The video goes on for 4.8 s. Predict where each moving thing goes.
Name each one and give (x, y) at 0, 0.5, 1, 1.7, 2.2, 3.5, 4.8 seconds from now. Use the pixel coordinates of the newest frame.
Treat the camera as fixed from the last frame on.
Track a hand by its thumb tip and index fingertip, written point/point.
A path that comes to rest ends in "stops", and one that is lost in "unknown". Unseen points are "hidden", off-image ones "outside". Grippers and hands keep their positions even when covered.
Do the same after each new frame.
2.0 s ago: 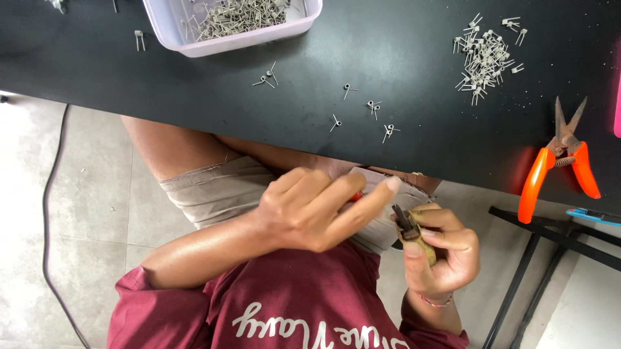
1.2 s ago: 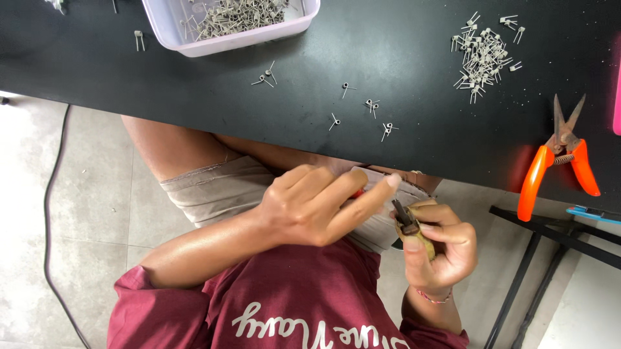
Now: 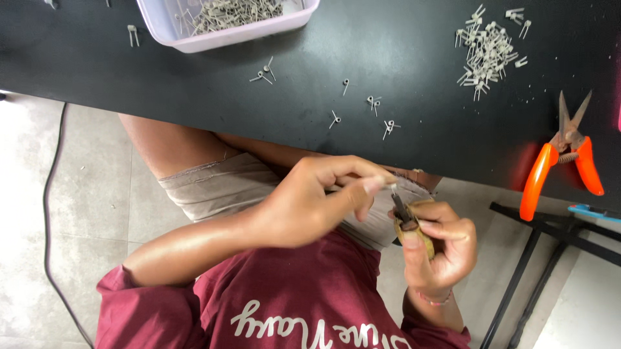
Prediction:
small pliers with yellowish wrapped handles: (409, 226) (409, 228) (409, 239) (409, 243) (420, 251) (398, 259) (401, 263)
red and black screwdriver: hidden hidden (353, 186) (364, 201) hidden hidden (336, 232)
small wire coil: (393, 186) (394, 188) (397, 193) (399, 199) (399, 241) (376, 238) hidden
left hand: (376, 182)/(392, 186) (379, 191)/(390, 183) (388, 194)/(383, 189) (376, 194)/(385, 200) (383, 247)/(389, 235) (359, 235)/(366, 245) (373, 256)/(366, 257)
right hand: (411, 232)/(430, 233) (409, 235)/(427, 235) (414, 251)/(430, 246) (422, 256)/(434, 246) (437, 260)/(439, 245) (395, 280)/(416, 265) (408, 278)/(417, 263)

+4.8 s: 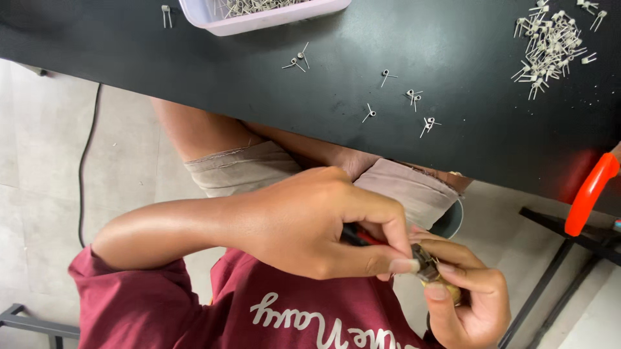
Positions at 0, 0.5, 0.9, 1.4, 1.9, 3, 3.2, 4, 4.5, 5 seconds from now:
small pliers with yellowish wrapped handles: (430, 271) (428, 264) (427, 262) (422, 264) (435, 263) (439, 322) outside (446, 341) (452, 331) (466, 306)
red and black screwdriver: (367, 238) (378, 208) (385, 207) (382, 206) (390, 213) (373, 252) (382, 261) (395, 254) (396, 255) (407, 240)
left hand: (408, 268)/(398, 267) (415, 220)/(404, 227) (411, 213)/(404, 219) (425, 215)/(413, 223) (430, 223)/(422, 229) (389, 303)/(410, 280) (400, 315)/(400, 286) (414, 290)/(433, 290) (418, 287)/(428, 296) (424, 272)/(454, 279)
right hand: (437, 289)/(448, 274) (433, 281)/(453, 269) (432, 280)/(455, 271) (427, 279)/(450, 271) (441, 283)/(462, 274) (417, 329)/(449, 318) (405, 320)/outside (424, 302)/(460, 341) (416, 305)/(450, 315) (430, 291)/(460, 288)

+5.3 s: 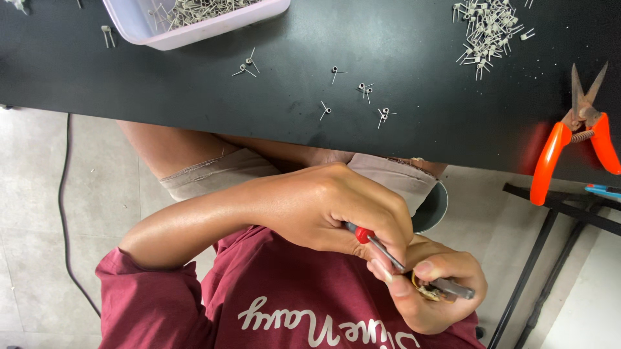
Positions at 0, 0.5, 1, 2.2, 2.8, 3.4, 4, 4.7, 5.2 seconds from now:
small pliers with yellowish wrapped handles: (435, 288) (421, 284) (385, 206) (383, 214) stops
red and black screwdriver: (364, 235) (354, 230) (337, 238) (404, 146) (400, 139) (407, 124) (386, 138) (319, 149) (316, 139)
orange-handled snips: (580, 122) (580, 122) (580, 122) (436, 173) (433, 174) (476, 167) (559, 111) (559, 104) (559, 104)
small wire coil: hidden hidden (391, 257) (465, 139) (464, 136) (467, 129) (429, 120) (396, 113) (396, 113)
left hand: (384, 262)/(402, 266) (385, 256)/(391, 263) (384, 255)/(394, 250) (454, 119)/(468, 140) (440, 109)/(461, 131) (467, 128)/(478, 119) (357, 119)/(399, 107) (341, 112)/(358, 105) (344, 103)/(352, 94)
right hand: (395, 278)/(425, 272) (369, 269)/(410, 270) (383, 210)/(382, 193) (445, 210)/(475, 158) (438, 212)/(464, 165) (490, 202)/(519, 150) (541, 107)/(608, 75) (441, 122)/(435, 112) (425, 120)/(417, 112)

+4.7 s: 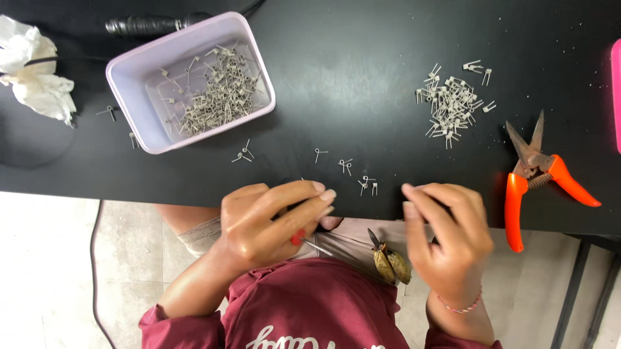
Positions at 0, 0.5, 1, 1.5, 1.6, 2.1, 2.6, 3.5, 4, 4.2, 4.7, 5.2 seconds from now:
small pliers with yellowish wrapped handles: (387, 260) (387, 260) (387, 260) (387, 260) (387, 260) (387, 260) (387, 260) (387, 260) (387, 260) (387, 260) (399, 272) (416, 290)
red and black screwdriver: (298, 238) (297, 227) (300, 225) (300, 226) (299, 225) (296, 229) (294, 239) (345, 302) (347, 302) (347, 293) hidden hidden
small wire coil: (375, 187) (375, 187) (375, 187) (419, 156) (429, 149) hidden hidden hidden hidden hidden hidden hidden
small wire coil: (366, 178) (366, 178) (366, 178) (366, 178) (366, 178) hidden hidden (413, 290) (408, 285) (398, 281) (383, 256) (388, 256)
left hand: (316, 204)/(330, 199) (320, 193)/(326, 187) (322, 191)/(328, 187) (320, 193)/(326, 187) (321, 192)/(326, 186) (316, 197)/(325, 192) (319, 210)/(327, 204) (359, 308)/(363, 296) (360, 306)/(370, 300) (361, 302)/(370, 287) (368, 261)/(369, 274) (375, 263)/(379, 272)
right hand: (413, 197)/(406, 189) (400, 192)/(392, 187) (398, 186)/(383, 177) (398, 183)/(396, 191) (433, 151)/(468, 132) (383, 184)/(368, 177) (386, 177)/(378, 176) (400, 301)/(408, 298) (398, 297)/(411, 295) (395, 294)/(414, 290) (378, 261)/(387, 249) (423, 306)/(425, 272)

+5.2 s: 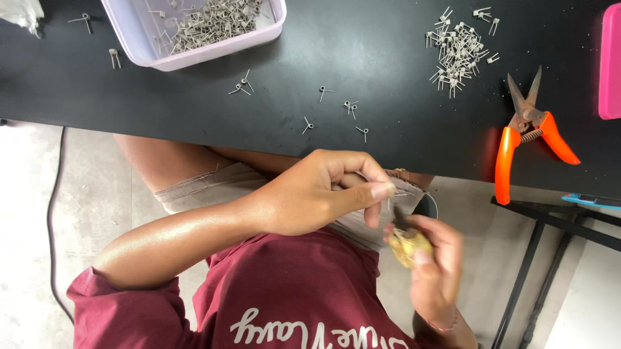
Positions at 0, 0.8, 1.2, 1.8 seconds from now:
small pliers with yellowish wrapped handles: (408, 240) (408, 226) (402, 225) (400, 230)
red and black screwdriver: hidden hidden (349, 178) (325, 186)
small wire coil: (391, 196) (390, 184) (380, 173) (372, 188)
left hand: (386, 190)/(387, 203) (383, 181)/(386, 183) (373, 183)/(383, 144) (361, 186)/(370, 190)
right hand: (417, 251)/(417, 222) (410, 235)/(425, 231) (399, 231)/(416, 230) (408, 235)/(414, 227)

